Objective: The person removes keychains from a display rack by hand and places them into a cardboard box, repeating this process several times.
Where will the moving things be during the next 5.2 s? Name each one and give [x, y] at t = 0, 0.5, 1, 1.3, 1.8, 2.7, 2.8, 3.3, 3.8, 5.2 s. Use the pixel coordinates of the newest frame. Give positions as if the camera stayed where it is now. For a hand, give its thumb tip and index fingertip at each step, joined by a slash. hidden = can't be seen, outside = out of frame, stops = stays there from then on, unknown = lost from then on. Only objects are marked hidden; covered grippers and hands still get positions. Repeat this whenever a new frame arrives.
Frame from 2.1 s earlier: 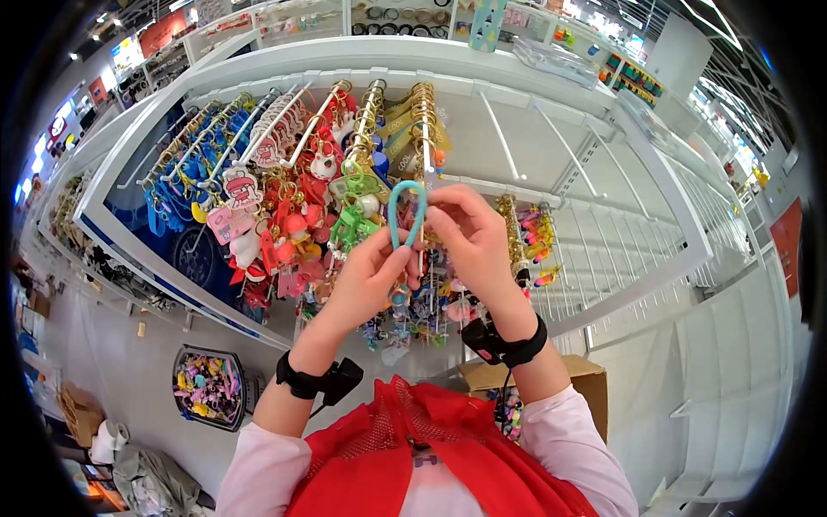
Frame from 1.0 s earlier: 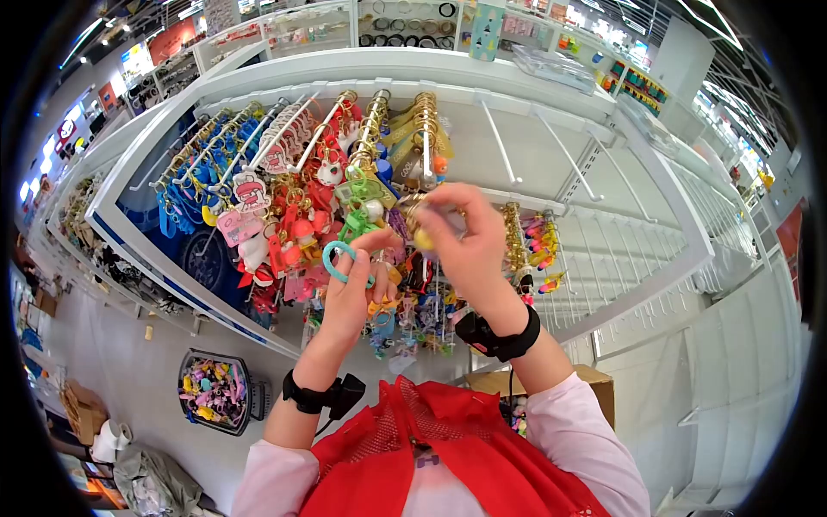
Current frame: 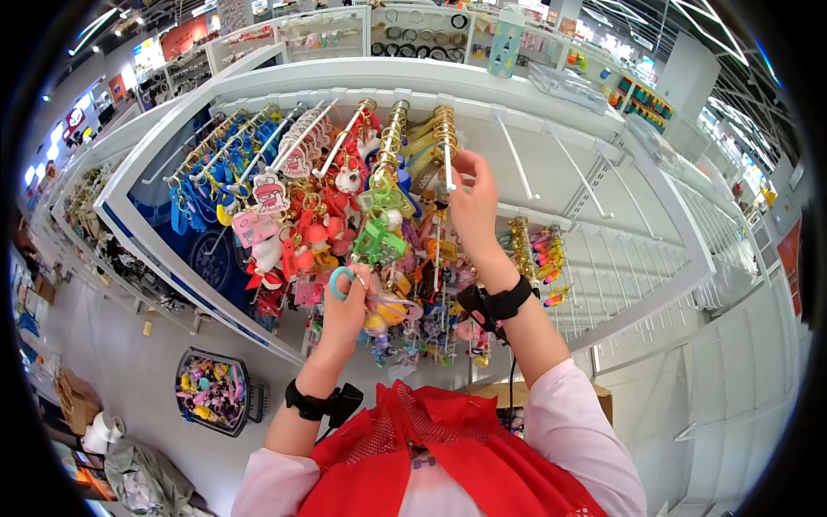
teal loop keychain: [342, 286] [326, 286] [317, 316] [358, 358] [476, 421] [508, 479] [503, 479] [507, 479] hidden hidden
yellow-headed figure keychain with lilac strap: [380, 315] [363, 321] [340, 361] [360, 400] [474, 450] hidden hidden hidden hidden hidden
brown bear keychain with gray strap: [441, 189] [447, 209] [386, 317] [372, 399] [477, 454] [499, 479] [500, 480] [504, 484] hidden hidden
left hand: [360, 269]/[367, 287] [345, 270]/[359, 266] [326, 302]/[355, 295] [378, 355]/[393, 341] [497, 426]/[506, 419] [485, 449]/[490, 443] [487, 449]/[488, 444] [487, 451]/[484, 448] [546, 436]/[551, 433] [440, 158]/[436, 144]
right hand: [453, 167]/[459, 153] [464, 183]/[466, 182] [405, 304]/[407, 296] [383, 379]/[390, 358] [453, 453]/[489, 418] [507, 476]/[503, 480] [499, 477]/[496, 481] [502, 483]/[505, 491] [516, 485]/[514, 483] [519, 443]/[515, 436]

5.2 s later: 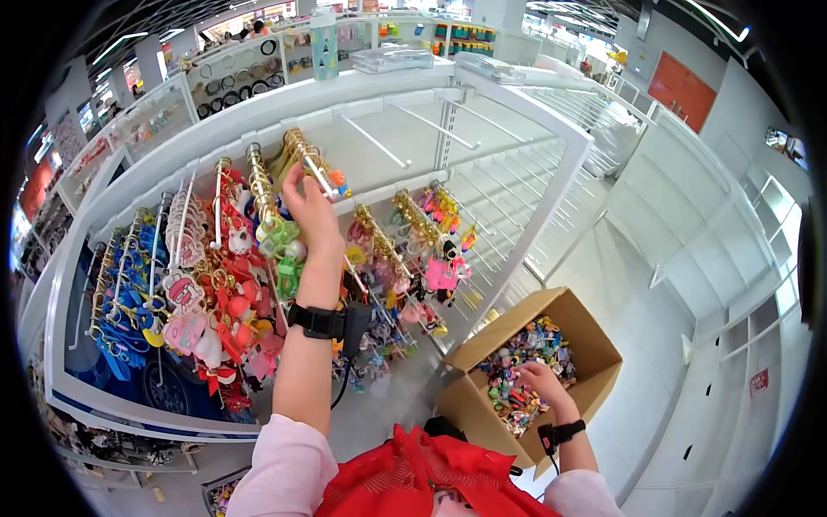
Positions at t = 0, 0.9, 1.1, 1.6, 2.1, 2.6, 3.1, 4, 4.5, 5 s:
white-headed figure keychain with yellow strap: hidden [346, 246] [352, 287] [339, 329] [333, 325] [343, 309] [341, 319] [345, 325] hidden hidden
orange-headed figure keychain with blue strap: [336, 180] [336, 180] [336, 180] [318, 191] [338, 191] [339, 208] [373, 239] hidden hidden hidden
yellow-headed figure keychain with lilac strap: hidden hidden hidden hidden hidden hidden hidden [314, 185] [306, 189] [349, 235]
left hand: [308, 177]/[298, 166] [331, 200]/[333, 216] [304, 223]/[318, 230] [302, 298]/[344, 295] [296, 302]/[317, 286] [300, 273]/[327, 254] [297, 276]/[330, 283] [357, 297]/[349, 297] [385, 299]/[374, 300] [387, 306]/[374, 311]
right hand: [521, 369]/[513, 367] [441, 279]/[429, 278] [404, 262]/[390, 254] [312, 199]/[318, 186] [335, 198]/[338, 187] [334, 183]/[337, 188] [369, 250]/[380, 236] [338, 211]/[339, 201] [313, 170]/[314, 167] [343, 206]/[350, 199]

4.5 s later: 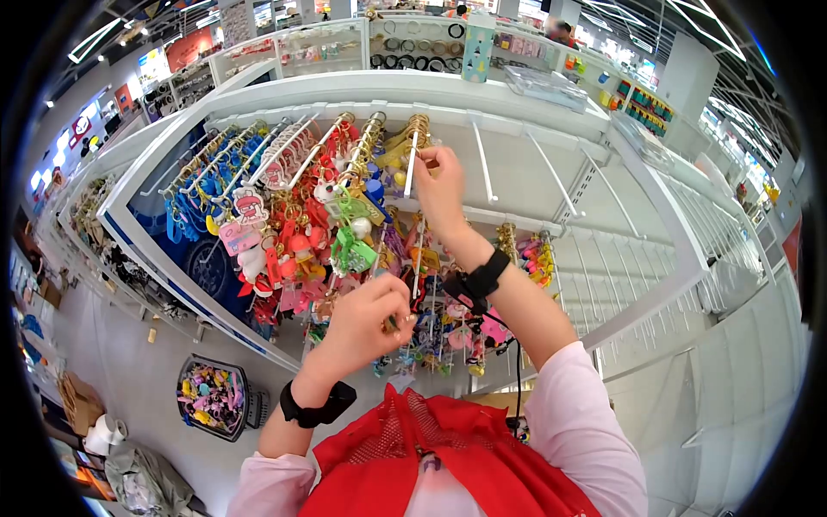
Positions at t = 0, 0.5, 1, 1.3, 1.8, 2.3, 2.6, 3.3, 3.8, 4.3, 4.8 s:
orange-headed figure keychain with blue strap: hidden hidden [389, 314] [385, 346] [376, 348] [379, 341] [381, 336] [348, 351] [334, 349] [321, 341] [310, 354]
yellow-headed figure keychain with lilac strap: [402, 177] [401, 238] [379, 290] [384, 319] [386, 335] [369, 305] [371, 307] [372, 330] [362, 327] [345, 314] [343, 328]
figure keychain with yellow COOL strap: hidden hidden hidden hidden [420, 161] [394, 217] [385, 279] [364, 302] [364, 310] [356, 303] [345, 316]
small bear keychain with yellow and blue body: hidden hidden hidden hidden hidden hidden hidden hidden [416, 166] [405, 229] [440, 314]
left hand: [405, 314]/[392, 309] [402, 322]/[384, 318] [380, 280]/[360, 231] [388, 288]/[393, 284] [390, 306]/[374, 310] [349, 275]/[351, 283] [355, 273]/[361, 256] [366, 303]/[357, 297] [346, 288]/[359, 274] [334, 267]/[350, 263] [326, 275]/[340, 285]
right hand: [416, 162]/[419, 160] [411, 209]/[421, 206] [382, 271]/[384, 262] [398, 245]/[392, 244] [420, 144]/[427, 138] [416, 205]/[421, 200] [392, 243]/[396, 237] [427, 148]/[432, 138] [422, 143]/[426, 143] [417, 181]/[419, 178] [479, 258]/[465, 264]

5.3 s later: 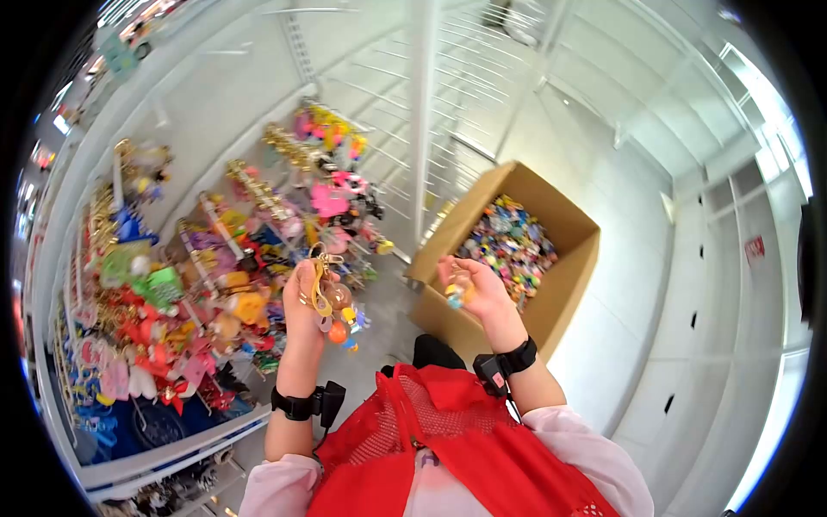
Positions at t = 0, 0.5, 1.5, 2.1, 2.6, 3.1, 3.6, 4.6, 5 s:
white-headed figure keychain with yellow strap: hidden hidden hidden hidden [478, 302] [492, 315] [493, 324] hidden hidden
orange-headed figure keychain with blue strap: [337, 332] [469, 279] [478, 302] [469, 304] [483, 304] [485, 311] [492, 313] hidden hidden
yellow-headed figure keychain with lilac strap: [326, 314] [425, 309] [484, 304] [478, 302] hidden hidden hidden hidden hidden
figure keychain with yellow COOL strap: [331, 297] [475, 262] [489, 300] [493, 306] [501, 296] [501, 296] [501, 296] hidden hidden
small bear keychain with yellow and blue body: [456, 291] [549, 290] hidden hidden hidden hidden hidden hidden hidden
left hand: [305, 261]/[323, 270] [457, 244]/[460, 252] [488, 291]/[484, 296] [476, 293]/[476, 296] [485, 293]/[485, 297] [485, 302]/[485, 305] [476, 297]/[475, 298] [510, 270]/[511, 266] [388, 409]/[384, 397]
right hand: [457, 262]/[445, 257] [556, 277]/[556, 273] [497, 299]/[494, 300] [488, 316]/[490, 319] [489, 291]/[486, 294] [490, 308]/[488, 311] [501, 311]/[501, 311] [569, 308]/[562, 311] [584, 277]/[572, 277]

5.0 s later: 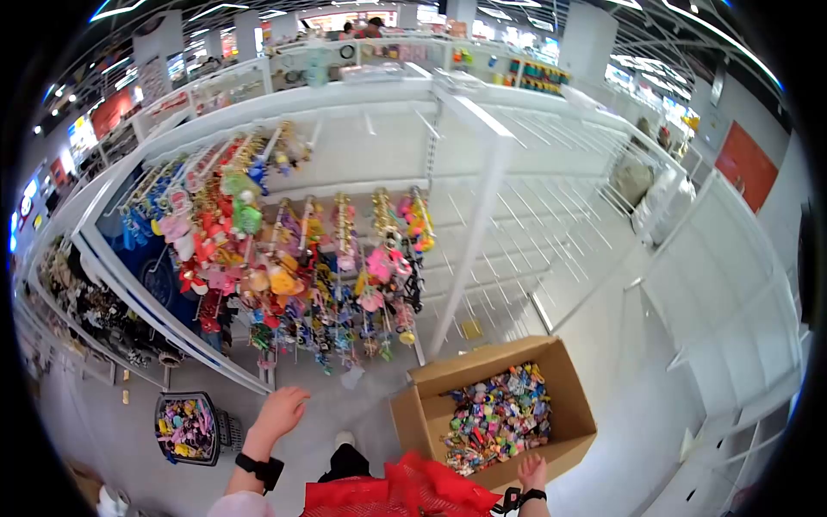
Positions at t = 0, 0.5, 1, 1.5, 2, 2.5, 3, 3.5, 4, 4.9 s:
yellow-headed figure keychain with lilac strap: hidden [280, 161] [280, 161] [278, 158] [270, 178] [261, 203] [252, 232] [245, 248] [264, 257] [264, 280]
brown bear keychain with gray COOL strap: hidden hidden hidden hidden [273, 150] [273, 150] [273, 150] [276, 161] [268, 178] [276, 259]
left hand: [303, 407]/[308, 399] [223, 324]/[227, 311] [238, 256]/[246, 237] [266, 229]/[274, 214] [271, 208]/[278, 193] [261, 193]/[266, 177] [241, 201]/[256, 204] [233, 212]/[248, 208] [250, 218]/[279, 219] [264, 234]/[286, 237]
right hand: [544, 458]/[535, 453] [379, 279]/[372, 277] [280, 159]/[289, 147] [280, 138]/[284, 135] [274, 165]/[272, 160] [259, 199]/[254, 191] [284, 144]/[288, 132] [282, 140]/[283, 139] [276, 168]/[280, 159] [280, 224]/[280, 219]

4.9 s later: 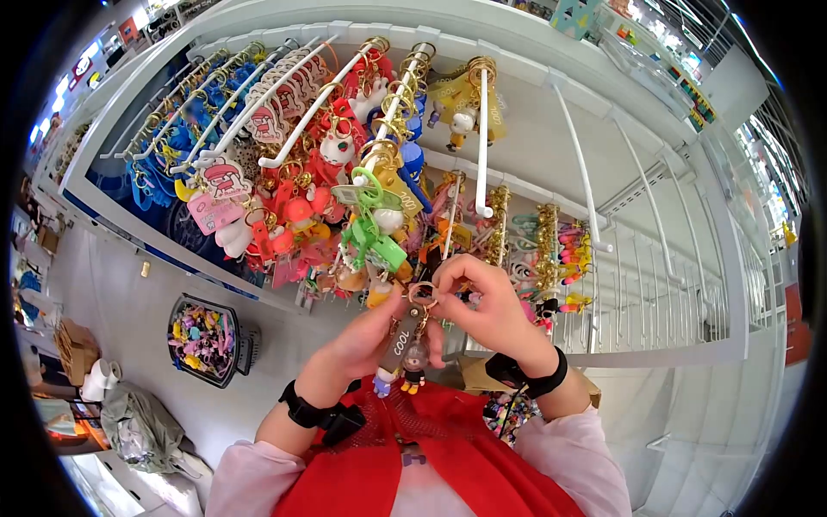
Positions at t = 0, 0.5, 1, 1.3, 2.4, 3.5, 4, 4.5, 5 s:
yellow-headed figure keychain with lilac strap: [384, 375] [380, 378] [381, 448] [410, 484] [456, 452] hidden hidden hidden hidden
brown bear keychain with gray COOL strap: [412, 346] [403, 351] [393, 419] [430, 465] [457, 454] hidden hidden hidden hidden
left hand: [398, 288]/[440, 313] [404, 310]/[428, 326] [403, 415]/[415, 418] [439, 444]/[448, 441] [394, 422]/[382, 419] [437, 371]/[453, 364] [353, 362]/[381, 349] [396, 340]/[421, 327] [455, 321]/[474, 312]
right hand: [441, 298]/[444, 289] [416, 326]/[404, 276] [376, 434]/[374, 425] [425, 474]/[418, 470] [455, 449]/[456, 454] [507, 405]/[502, 394] [471, 115]/[505, 90] [484, 85]/[495, 80] [467, 93]/[483, 88]

